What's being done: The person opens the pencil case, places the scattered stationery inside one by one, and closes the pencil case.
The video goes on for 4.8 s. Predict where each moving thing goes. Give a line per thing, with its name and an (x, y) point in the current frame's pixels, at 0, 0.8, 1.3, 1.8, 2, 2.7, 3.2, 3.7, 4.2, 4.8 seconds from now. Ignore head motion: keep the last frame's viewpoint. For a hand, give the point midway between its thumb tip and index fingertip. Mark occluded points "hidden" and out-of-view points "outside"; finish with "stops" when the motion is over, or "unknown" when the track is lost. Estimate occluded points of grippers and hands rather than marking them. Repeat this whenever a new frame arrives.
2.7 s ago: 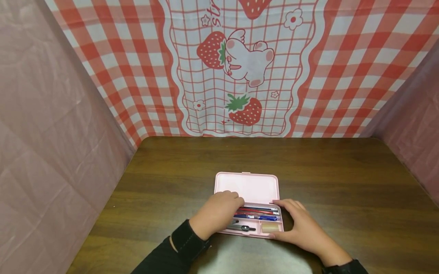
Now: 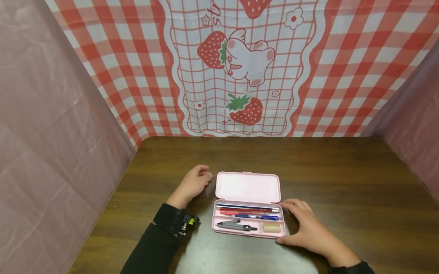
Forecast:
pink pencil case: (248, 205) (249, 204) (249, 204) (249, 205) (250, 206) (251, 212) (251, 218) stops
left hand: (215, 171) (232, 168) (233, 171) (233, 171) (234, 174) (236, 187) (239, 199) (248, 217) (249, 222) (253, 223)

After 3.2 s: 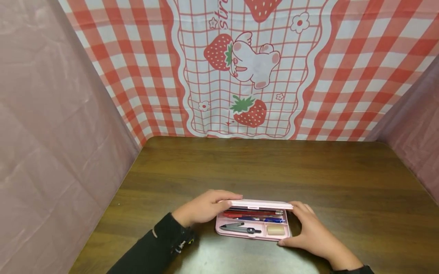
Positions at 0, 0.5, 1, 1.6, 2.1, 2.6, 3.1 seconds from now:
left hand: (242, 200) (250, 218) (251, 223) (256, 224) (256, 225) (255, 225) (244, 225)

